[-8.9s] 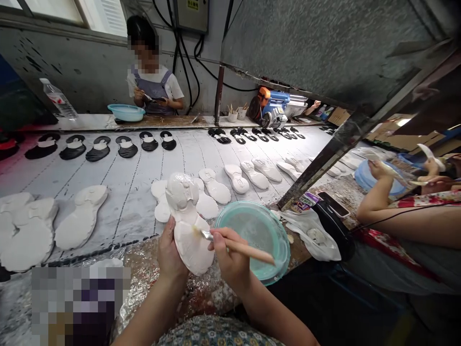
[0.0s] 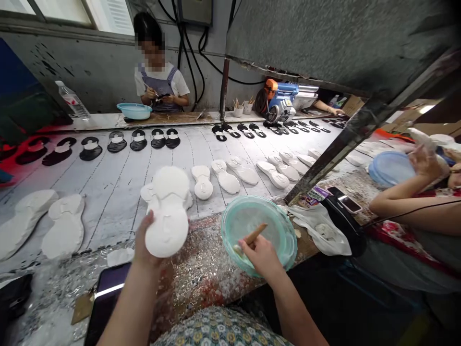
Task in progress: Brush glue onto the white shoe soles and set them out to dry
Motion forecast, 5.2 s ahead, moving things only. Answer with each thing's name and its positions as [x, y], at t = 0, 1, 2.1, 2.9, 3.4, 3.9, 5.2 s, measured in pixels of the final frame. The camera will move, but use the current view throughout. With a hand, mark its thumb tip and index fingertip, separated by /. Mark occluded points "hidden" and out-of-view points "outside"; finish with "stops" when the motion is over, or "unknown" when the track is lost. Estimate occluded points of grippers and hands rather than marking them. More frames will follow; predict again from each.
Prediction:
wooden-handled glue brush: [250, 238] [264, 245] [198, 293] [260, 251] [266, 245] [257, 236] [229, 269]
white shoe sole: [169, 211] [202, 217] hidden [198, 224] [187, 217] [180, 258] [190, 218]
left hand: [156, 213]/[172, 203] [192, 214]/[205, 209] unknown
right hand: [240, 241]/[244, 244] [238, 235]/[233, 232] [195, 308]/[186, 295] [232, 241]/[224, 239] [242, 234]/[232, 237] [245, 235]/[246, 246] [209, 265]/[198, 258]

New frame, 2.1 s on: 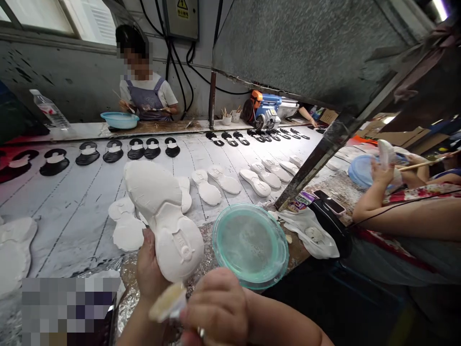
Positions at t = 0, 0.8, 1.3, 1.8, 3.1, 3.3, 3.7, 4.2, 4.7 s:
wooden-handled glue brush: [189, 317] [253, 263] [259, 257] [251, 245] [222, 286] [217, 311] [217, 305] [257, 265] [253, 242]
white shoe sole: hidden [189, 237] [178, 231] [170, 277] [181, 232] [175, 234] [172, 231] [182, 239] [187, 241]
right hand: [185, 337]/[175, 321] [224, 255]/[216, 253] [234, 246]/[224, 250] [238, 245]/[240, 257] [201, 283]/[189, 277] [198, 302]/[181, 295] [201, 295]/[188, 289] [225, 257]/[217, 262] [229, 245]/[220, 250]

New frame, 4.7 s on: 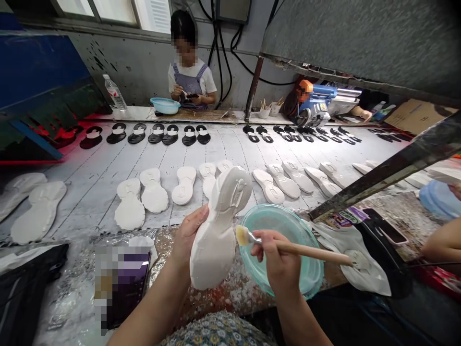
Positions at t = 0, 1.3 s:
wooden-handled glue brush: [292, 248] [276, 317]
white shoe sole: [220, 229] [205, 219]
left hand: [214, 210]/[222, 211] [207, 203]/[225, 206]
right hand: [262, 243]/[251, 246] [245, 303]/[241, 286]

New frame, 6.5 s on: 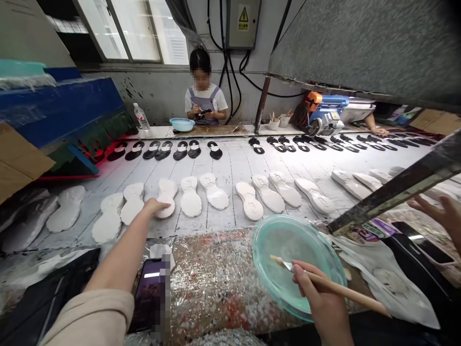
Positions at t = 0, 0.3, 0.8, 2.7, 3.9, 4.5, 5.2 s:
wooden-handled glue brush: [324, 283] [299, 269] [296, 286] [241, 298] [308, 278] [316, 269] [287, 269]
white shoe sole: [166, 197] [175, 202] [238, 230] [220, 216] [238, 237] [217, 209] [232, 247]
left hand: [166, 192]/[166, 195] [163, 201]/[178, 197] [229, 225]/[240, 225] [206, 216]/[218, 217] [231, 226]/[227, 238] [200, 209]/[210, 206] [226, 234]/[228, 228]
right hand: [296, 266]/[294, 264] [280, 265]/[282, 276] [272, 274]/[269, 268] [235, 294]/[229, 282] [271, 255]/[267, 249] [290, 253]/[283, 258] [272, 253]/[265, 264]

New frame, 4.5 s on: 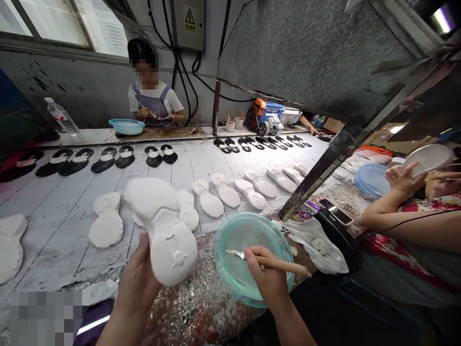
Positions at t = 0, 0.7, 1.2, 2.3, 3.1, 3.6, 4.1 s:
wooden-handled glue brush: [268, 261] [244, 271] [219, 310] [249, 265] [203, 316] [248, 308] [255, 287]
white shoe sole: [163, 229] [185, 266] [183, 242] [189, 261] [174, 234] [172, 255] [172, 272]
left hand: [147, 231]/[161, 224] [179, 252]/[184, 244] [165, 230]/[183, 220] [180, 242]/[188, 229] [173, 219]/[189, 215] [180, 224]/[200, 225] [188, 229]/[200, 235]
right hand: [246, 254]/[242, 260] [229, 259]/[225, 271] [204, 294]/[197, 297] [225, 243]/[219, 250] [201, 326]/[196, 311] [229, 312]/[218, 299] [236, 291]/[226, 289]

